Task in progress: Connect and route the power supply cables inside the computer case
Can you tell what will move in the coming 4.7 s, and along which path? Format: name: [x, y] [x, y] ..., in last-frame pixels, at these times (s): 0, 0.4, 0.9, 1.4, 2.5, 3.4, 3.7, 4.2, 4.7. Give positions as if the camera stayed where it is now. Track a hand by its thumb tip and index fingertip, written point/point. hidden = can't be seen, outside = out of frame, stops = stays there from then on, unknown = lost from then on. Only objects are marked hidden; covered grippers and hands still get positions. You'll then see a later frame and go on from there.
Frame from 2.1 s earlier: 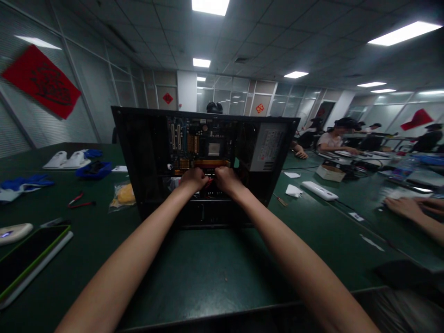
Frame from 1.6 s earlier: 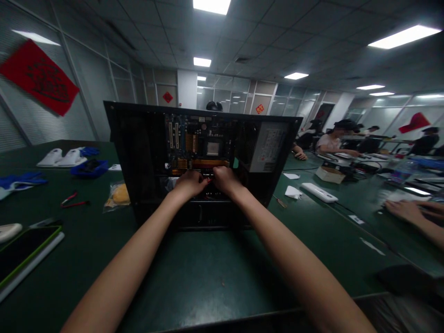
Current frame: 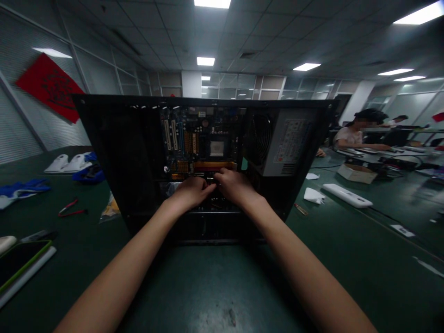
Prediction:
right hand: [220, 183]/[217, 182] [218, 184]/[214, 182] [216, 189]/[213, 181] [215, 186]/[213, 187] [217, 190]/[215, 190] stops

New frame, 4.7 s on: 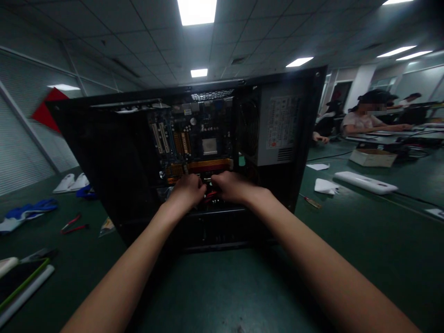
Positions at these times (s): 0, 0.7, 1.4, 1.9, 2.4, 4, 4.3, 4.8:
left hand: [205, 186]/[202, 193] [206, 184]/[204, 189] [203, 185]/[205, 191] [205, 185]/[206, 193] [210, 186]/[204, 195] outside outside outside
right hand: [216, 193]/[215, 189] [218, 192]/[213, 188] [219, 181]/[216, 181] [220, 179]/[217, 180] [219, 182]/[221, 185] outside/[286, 316] outside/[300, 315] outside/[298, 315]

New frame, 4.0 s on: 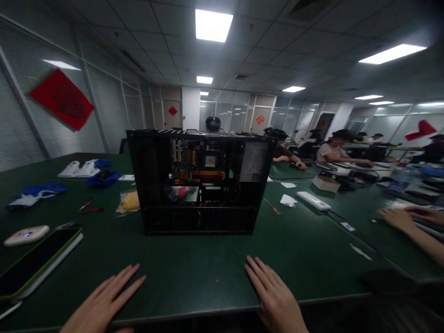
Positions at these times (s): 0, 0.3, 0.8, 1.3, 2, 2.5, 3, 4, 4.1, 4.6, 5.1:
multicolored power supply cable bundle: hidden hidden hidden hidden hidden hidden [214, 201] [214, 169] [215, 170] [211, 188] [206, 183]
left hand: [107, 319]/[134, 280] [92, 320]/[122, 275] [94, 319]/[123, 276] [96, 320]/[123, 278] [139, 267]/[140, 246] [135, 268]/[136, 252] [132, 268]/[134, 256] [211, 173]/[212, 173] [210, 172]/[212, 173] [208, 179]/[213, 175] [196, 172]/[200, 172]
right hand: [259, 295]/[244, 268] [273, 300]/[252, 268] [273, 298]/[251, 268] [274, 300]/[252, 270] [258, 255]/[254, 240] [250, 234]/[244, 227] [209, 212]/[208, 210] [217, 158]/[217, 171] [218, 158]/[215, 169] [199, 184]/[193, 177] [209, 176]/[199, 169]

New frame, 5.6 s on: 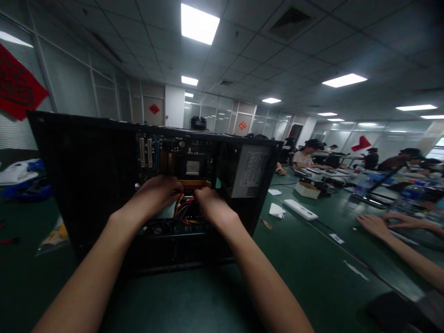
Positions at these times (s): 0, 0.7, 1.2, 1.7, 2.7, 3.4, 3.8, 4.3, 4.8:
left hand: [178, 194]/[181, 195] [179, 202]/[180, 204] [181, 203]/[181, 203] [180, 201]/[179, 202] [184, 200]/[180, 207] [186, 214]/[177, 215] [183, 215]/[175, 218] [190, 215]/[181, 219] [186, 209]/[180, 210]
right hand: [203, 200]/[196, 202] [198, 205]/[194, 202] [196, 205]/[192, 202] [197, 204]/[191, 200] [191, 199]/[187, 198] [200, 202]/[193, 196] [196, 205]/[190, 198] [191, 209]/[187, 206] [191, 210]/[193, 203]

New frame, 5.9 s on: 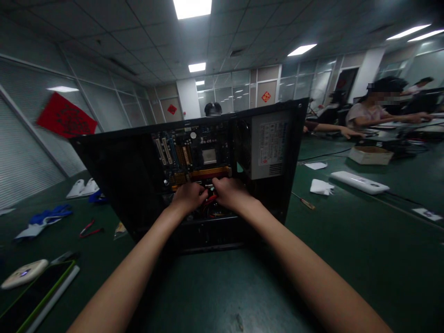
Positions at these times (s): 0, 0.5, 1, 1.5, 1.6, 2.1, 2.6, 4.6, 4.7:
left hand: [207, 191]/[203, 198] [208, 191]/[206, 196] [208, 193]/[205, 199] [205, 193]/[203, 201] [205, 194]/[204, 201] [206, 194]/[205, 199] [206, 193]/[205, 198] [211, 202]/[208, 204] [211, 201]/[208, 203]

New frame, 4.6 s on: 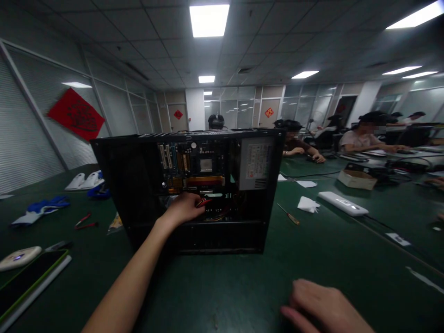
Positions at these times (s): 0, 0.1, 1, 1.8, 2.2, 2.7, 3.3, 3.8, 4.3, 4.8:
left hand: [204, 208]/[202, 209] [204, 207]/[201, 208] [205, 200]/[202, 204] [204, 199]/[202, 204] [201, 198]/[200, 203] [201, 198]/[202, 205] [202, 199]/[202, 204] [201, 199]/[201, 206] [206, 199]/[202, 205] [206, 200]/[199, 201]

